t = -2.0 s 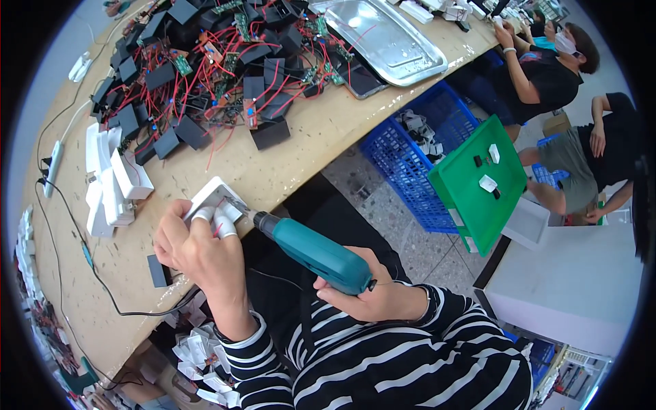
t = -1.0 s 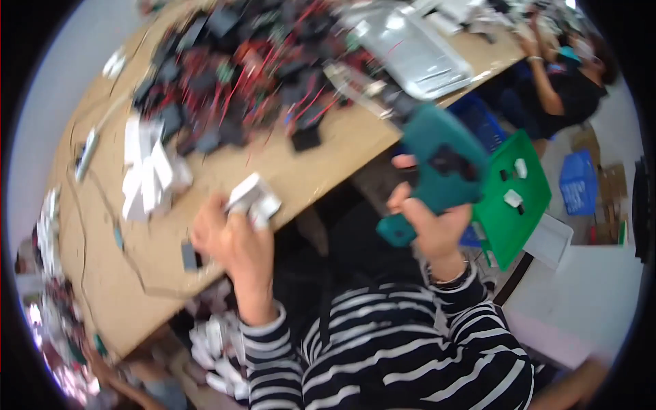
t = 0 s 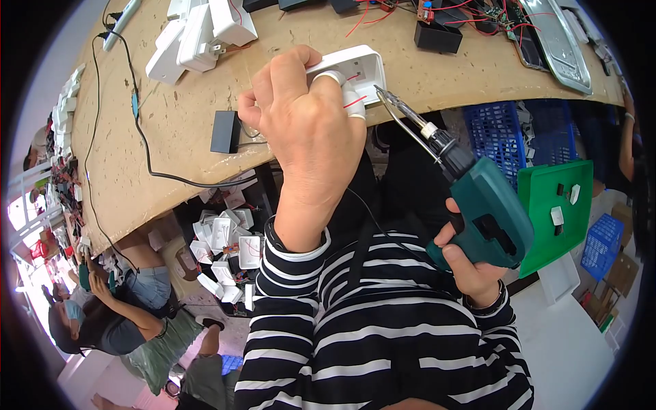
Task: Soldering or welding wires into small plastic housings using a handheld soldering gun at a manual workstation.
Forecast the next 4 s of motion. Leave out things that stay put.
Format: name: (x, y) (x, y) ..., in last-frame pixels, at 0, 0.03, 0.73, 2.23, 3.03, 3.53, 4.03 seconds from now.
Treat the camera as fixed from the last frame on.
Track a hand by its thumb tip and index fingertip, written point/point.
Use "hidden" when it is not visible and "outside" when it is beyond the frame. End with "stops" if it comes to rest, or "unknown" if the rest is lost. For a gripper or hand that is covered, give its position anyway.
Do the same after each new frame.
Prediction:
teal soldering gun: (482, 205) (481, 203) (477, 187) (489, 202) (509, 212) stops
white plastic housing: (351, 74) (351, 75) (352, 73) (355, 73) (349, 76) (335, 79) (335, 79)
left hand: (335, 102)/(330, 95) (335, 102)/(329, 96) (337, 100)/(331, 97) (342, 99)/(334, 84) (346, 107)/(333, 86) (338, 127)/(339, 111) (340, 107)/(342, 95)
right hand: (442, 252)/(466, 196) (440, 251)/(465, 195) (433, 241)/(451, 184) (441, 251)/(475, 191) (457, 252)/(494, 197) stops

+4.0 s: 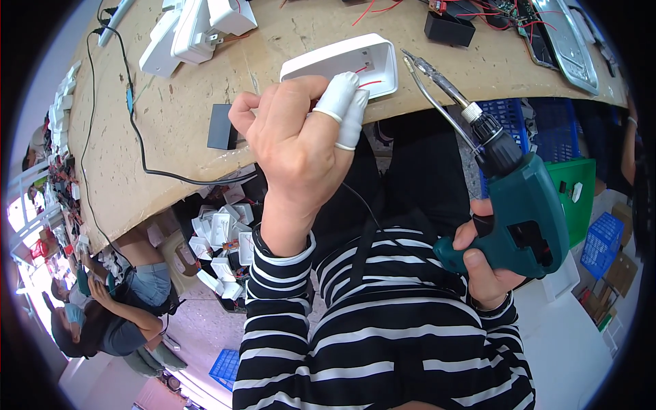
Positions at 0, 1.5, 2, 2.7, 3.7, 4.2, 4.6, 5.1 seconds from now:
teal soldering gun: (521, 208) (526, 214) (526, 205) (522, 122) (474, 99) (536, 199) (500, 206) (495, 196)
black module with red wires: (221, 126) (220, 134) (215, 126) (240, 124) (217, 134) (224, 135) (228, 128) (228, 127)
left hand: (344, 97)/(346, 85) (330, 129)/(334, 113) (344, 131)/(342, 130) (367, 139)/(358, 141) (336, 109)/(326, 93) (342, 92)/(323, 82) (336, 82)/(326, 73) (334, 75)/(326, 62)
right hand: (466, 251)/(509, 194) (473, 256)/(514, 199) (477, 250)/(515, 191) (506, 170)/(503, 106) (458, 151)/(450, 76) (488, 241)/(510, 178) (451, 254)/(475, 191) (444, 249)/(466, 182)

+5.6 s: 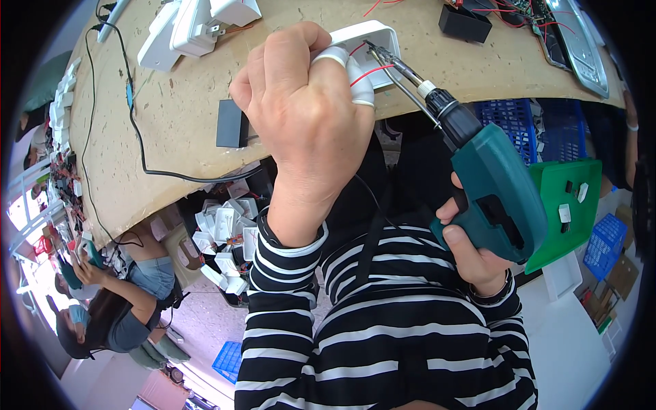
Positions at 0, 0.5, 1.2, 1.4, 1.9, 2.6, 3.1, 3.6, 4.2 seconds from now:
teal soldering gun: (494, 187) (491, 181) (490, 181) (491, 182) (495, 186) (491, 181) (502, 197) (518, 207) (523, 208)
white plastic housing: (362, 53) (361, 53) (362, 53) (363, 53) (362, 52) (361, 52) (360, 53) (360, 52) (348, 58)
left hand: (341, 70)/(333, 60) (341, 70)/(333, 60) (342, 69)/(334, 60) (342, 69)/(334, 59) (342, 67)/(333, 57) (343, 67)/(332, 57) (342, 73)/(331, 72) (343, 74)/(332, 69) (363, 94)/(355, 72)
right hand: (443, 236)/(466, 175) (445, 229)/(463, 172) (442, 227)/(456, 184) (442, 229)/(458, 179) (443, 232)/(465, 178) (442, 227)/(458, 176) (448, 242)/(472, 186) (461, 244)/(496, 188) (467, 246)/(508, 188)

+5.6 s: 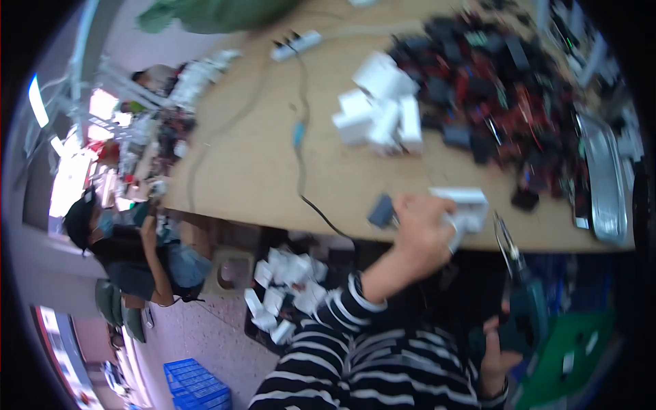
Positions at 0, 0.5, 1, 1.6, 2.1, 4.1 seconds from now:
teal soldering gun: (526, 307) (518, 319) (508, 310) (505, 300) stops
left hand: (451, 231)/(450, 228) (444, 218)/(443, 216) (448, 211)/(444, 212) (449, 208)/(448, 204) stops
right hand: (490, 331)/(516, 306) (478, 340)/(511, 304) (468, 333)/(494, 298) (465, 327)/(491, 292) (465, 325)/(487, 294) (469, 329)/(496, 292)

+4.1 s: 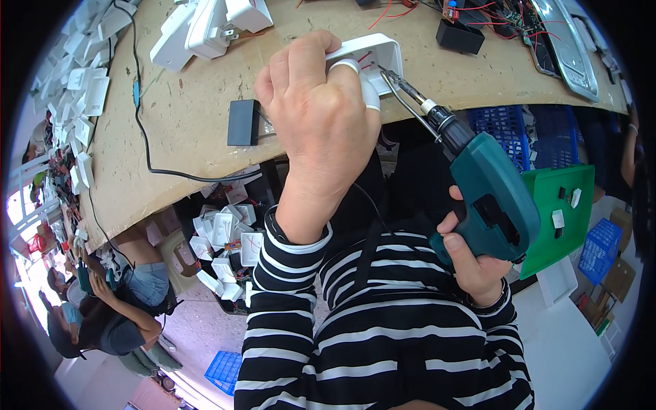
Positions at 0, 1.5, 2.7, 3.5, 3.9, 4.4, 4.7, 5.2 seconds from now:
teal soldering gun: (490, 190) (490, 185) (514, 204) (533, 203) (546, 198) (539, 189) (547, 188) (554, 164)
white plastic housing: (364, 63) (363, 62) (362, 63) (358, 57) (110, 246) hidden hidden hidden
black module with red wires: (244, 122) (244, 121) (244, 122) (237, 122) (171, 254) hidden hidden hidden
left hand: (351, 78)/(345, 70) (352, 77)/(346, 70) (346, 84)/(341, 81) (340, 91)/(316, 28) (135, 287)/(102, 222) (219, 254)/(191, 249) (182, 117)/(135, 97) (148, 93)/(137, 56)
right hand: (446, 240)/(469, 185) (444, 234)/(469, 184) (465, 245)/(502, 185) (483, 242)/(516, 186) (506, 230)/(526, 182) (503, 226)/(527, 173) (510, 226)/(540, 174) (517, 199)/(542, 150)

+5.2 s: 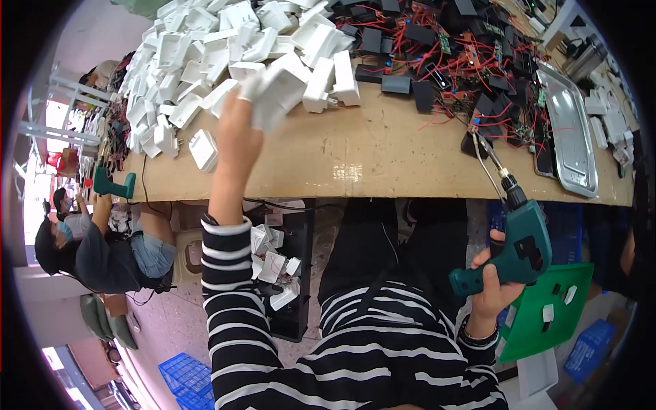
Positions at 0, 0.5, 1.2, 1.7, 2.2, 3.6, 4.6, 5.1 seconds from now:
teal soldering gun: (524, 240) (530, 244) (530, 239) (529, 235) (528, 240) (526, 236) (479, 172) (452, 178)
white plastic housing: (275, 95) (397, 142) stops
black module with red wires: (370, 74) (370, 74) (391, 68) (312, 13) outside (281, 156) (314, 161) (317, 161)
black module with red wires: hidden hidden hidden (316, 65) (319, 69) (317, 87) stops
left hand: (255, 112)/(259, 81) (386, 154)/(395, 122) (395, 78)/(395, 50) outside (213, 9)/outside (344, 185)/(356, 171) (388, 182)/(390, 172) (387, 205)/(392, 190)

